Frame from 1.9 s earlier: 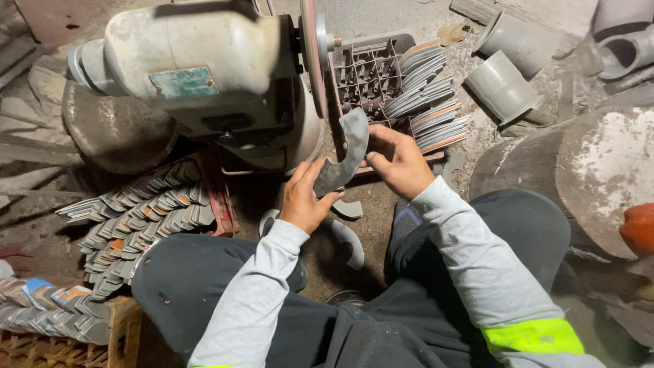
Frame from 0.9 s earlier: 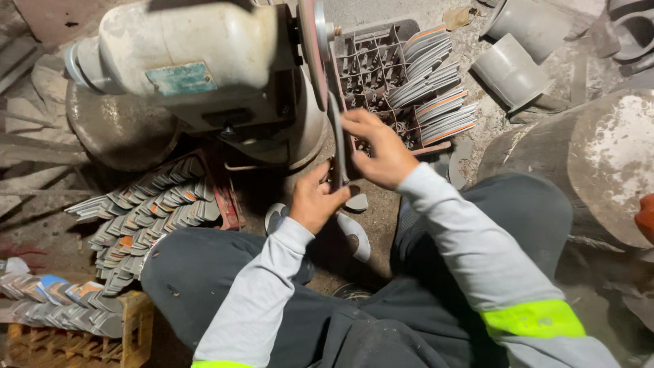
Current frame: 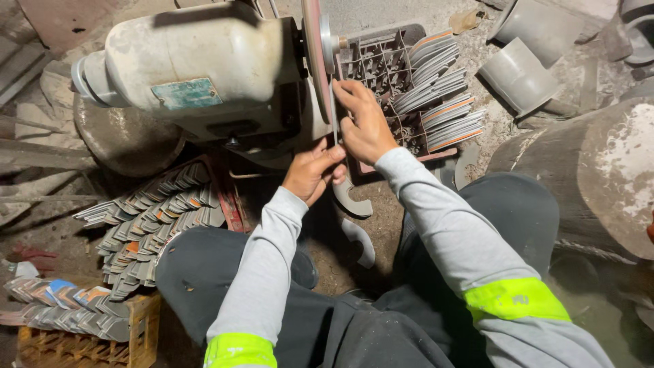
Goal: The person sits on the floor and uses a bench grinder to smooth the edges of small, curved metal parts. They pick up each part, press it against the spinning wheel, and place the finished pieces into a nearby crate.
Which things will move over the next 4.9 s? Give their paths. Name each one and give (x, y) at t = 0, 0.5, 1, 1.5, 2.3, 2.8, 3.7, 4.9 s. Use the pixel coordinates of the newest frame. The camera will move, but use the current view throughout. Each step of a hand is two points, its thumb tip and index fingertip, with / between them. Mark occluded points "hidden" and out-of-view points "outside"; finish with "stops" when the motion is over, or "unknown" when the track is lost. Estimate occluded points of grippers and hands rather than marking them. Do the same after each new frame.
curved gray metal part: (334, 118) (366, 162) (351, 134) (335, 117) (360, 147) (341, 120) (347, 134) (349, 125)
left hand: (340, 150)/(345, 142) (385, 216)/(371, 200) (368, 190)/(350, 146) (342, 148)/(350, 138) (359, 197)/(367, 174) (351, 165)/(343, 141) (355, 187)/(346, 163) (358, 183)/(350, 157)
right hand: (349, 119)/(335, 83) (383, 197)/(372, 168) (370, 130)/(364, 101) (350, 120)/(336, 85) (373, 145)/(369, 132) (353, 116)/(341, 92) (362, 144)/(351, 118) (367, 142)/(352, 112)

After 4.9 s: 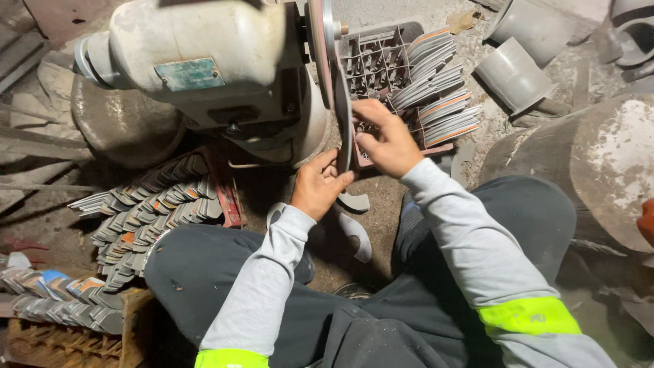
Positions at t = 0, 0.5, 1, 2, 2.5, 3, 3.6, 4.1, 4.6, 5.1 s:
curved gray metal part: (344, 118) (332, 102) (348, 166) (331, 115) (328, 138) (337, 137) (341, 195) (358, 233) stops
curved light gray metal part: (352, 201) (352, 201) (352, 201) (352, 201) (352, 201) (352, 201) (352, 201) (352, 201) (275, 176) hidden
left hand: (354, 175)/(346, 150) (341, 127)/(343, 126) (393, 215)/(370, 201) (339, 147)/(344, 134) (332, 180)/(310, 141) (348, 170)/(350, 142) (313, 187)/(296, 142) (308, 190)/(294, 152) (312, 194)/(297, 155) (354, 191)/(357, 170)
right hand: (363, 134)/(348, 104) (351, 104)/(334, 71) (378, 184)/(364, 155) (350, 116)/(332, 83) (372, 149)/(352, 135) (356, 129)/(338, 100) (357, 205)/(358, 200) (352, 206)/(357, 190) (347, 177)/(345, 159) (367, 137)/(371, 102)

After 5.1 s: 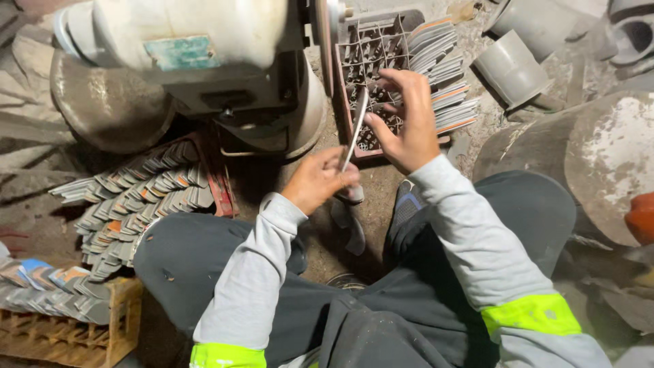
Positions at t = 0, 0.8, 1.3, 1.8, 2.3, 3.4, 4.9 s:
curved light gray metal part: (356, 128) (372, 106) (359, 71) (359, 74) (378, 111) (379, 149) (356, 128)
left hand: (353, 178)/(356, 157) (352, 164)/(343, 128) (353, 133)/(357, 120) (346, 132)/(352, 127) (352, 164)/(339, 127) (393, 203)/(376, 185) (356, 177)/(331, 129)
right hand: (369, 122)/(375, 87) (377, 132)/(361, 100) (365, 104)/(347, 70) (358, 104)/(344, 67) (378, 119)/(367, 98) (383, 190)/(361, 159) (381, 140)/(362, 123)

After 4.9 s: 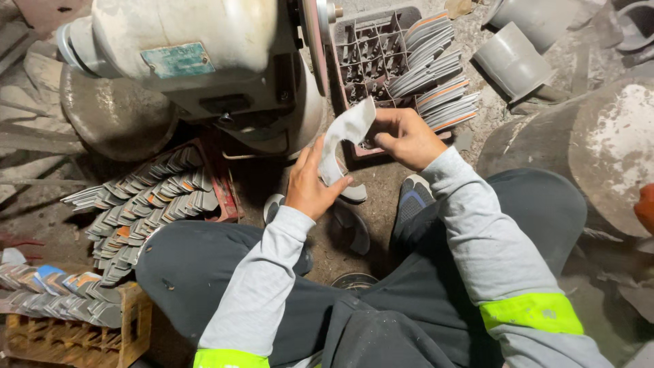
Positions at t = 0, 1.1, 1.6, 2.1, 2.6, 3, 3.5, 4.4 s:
curved light gray metal part: (338, 134) (335, 137) (282, 155) (243, 154) (261, 156) (241, 164) (228, 182) (226, 171)
metal nipper pliers: hidden hidden hidden hidden (445, 253) (432, 249) (392, 239) (318, 211)
left hand: (353, 179)/(324, 133) (340, 186)/(319, 130) (242, 136)/(260, 131) (210, 133)/(222, 132) (238, 116)/(255, 137) (196, 131)/(227, 139) (148, 158)/(193, 159) (147, 151)/(191, 153)
right hand: (376, 141)/(356, 125) (373, 128)/(368, 122) (333, 195)/(331, 184) (469, 227)/(476, 223) (436, 251)/(446, 253) (461, 238)/(465, 246) (405, 257)/(390, 230) (316, 236)/(308, 221)

